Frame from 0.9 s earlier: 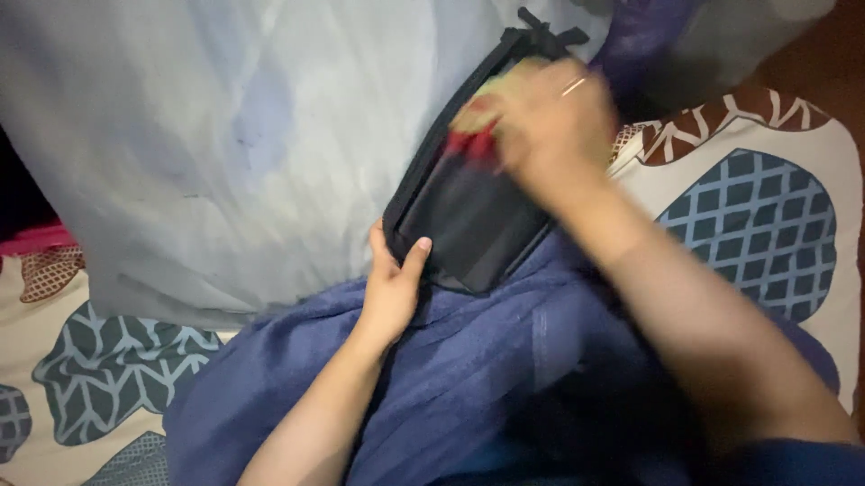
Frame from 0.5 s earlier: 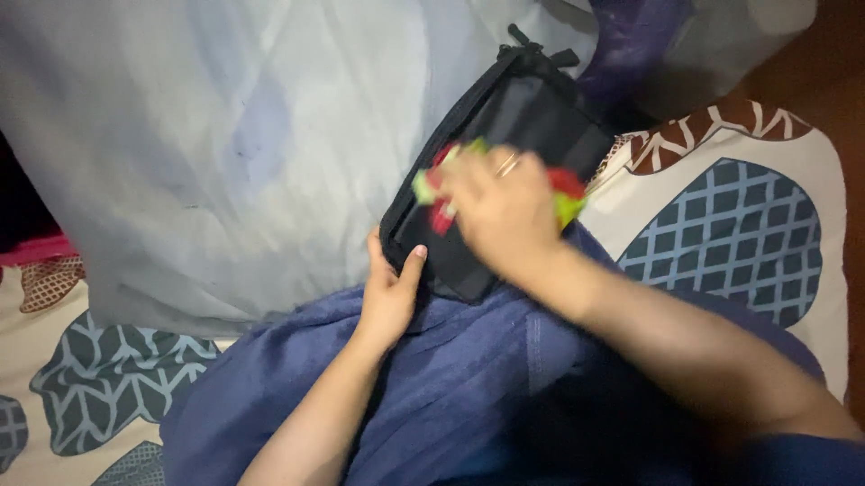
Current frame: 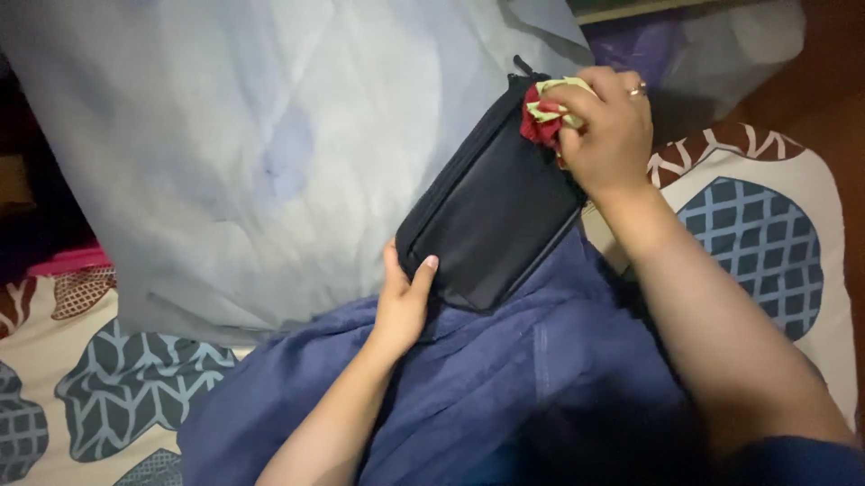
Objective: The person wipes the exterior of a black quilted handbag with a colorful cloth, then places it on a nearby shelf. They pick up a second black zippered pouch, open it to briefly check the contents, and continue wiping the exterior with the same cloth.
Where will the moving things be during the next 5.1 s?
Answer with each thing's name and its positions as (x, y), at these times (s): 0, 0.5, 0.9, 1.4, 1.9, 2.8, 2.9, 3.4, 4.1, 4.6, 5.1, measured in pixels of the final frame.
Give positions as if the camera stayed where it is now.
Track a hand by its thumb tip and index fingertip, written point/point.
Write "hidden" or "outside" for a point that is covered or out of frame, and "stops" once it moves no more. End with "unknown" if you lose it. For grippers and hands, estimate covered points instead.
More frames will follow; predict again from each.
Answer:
black zippered pouch: (493, 200) (503, 190) (490, 201) (504, 190) (497, 194) (494, 187) (494, 184) (495, 193) (503, 185) (508, 175) (450, 192)
red and green cloth: (554, 111) (449, 251) (544, 104) (468, 231) (479, 161) (439, 288) (465, 257) (526, 195) (454, 206) (481, 306) (665, 126)
left hand: (432, 254)/(412, 231) (426, 268)/(404, 237) (429, 262)/(409, 233) (453, 284)/(409, 238) (440, 263)/(410, 231) (435, 274)/(405, 237) (440, 268)/(403, 235) (405, 242)/(398, 233) (400, 235)/(439, 229) (454, 253)/(422, 226) (394, 308)/(401, 275)
right hand: (560, 115)/(541, 101) (429, 270)/(423, 261) (551, 136)/(527, 105) (443, 269)/(432, 244) (490, 188)/(466, 171) (457, 313)/(434, 288) (494, 286)/(470, 267) (538, 244)/(527, 224) (484, 247)/(454, 216) (522, 325)/(493, 309) (680, 154)/(665, 113)

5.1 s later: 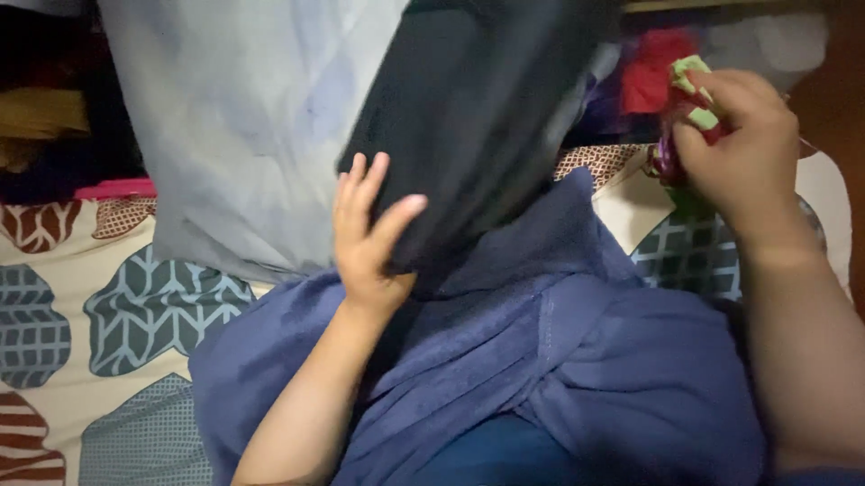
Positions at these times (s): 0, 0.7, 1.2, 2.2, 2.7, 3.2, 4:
black zippered pouch: (473, 128) (499, 141) (506, 132) (505, 142) (508, 143) (510, 137) (516, 197)
red and green cloth: (676, 97) (432, 241) (453, 174) (447, 172) (495, 211) (450, 223) (441, 277)
left hand: (411, 234)/(421, 200) (434, 223)/(392, 174) (432, 215)/(405, 157) (399, 187)/(406, 154) (439, 199)/(405, 159) (410, 190)/(397, 165) (439, 269)/(415, 234)
right hand: (688, 125)/(677, 85) (443, 258)/(419, 239) (468, 182)/(453, 162) (446, 207)/(443, 174) (517, 225)/(505, 209) (481, 249)/(472, 230) (458, 290)/(443, 281)

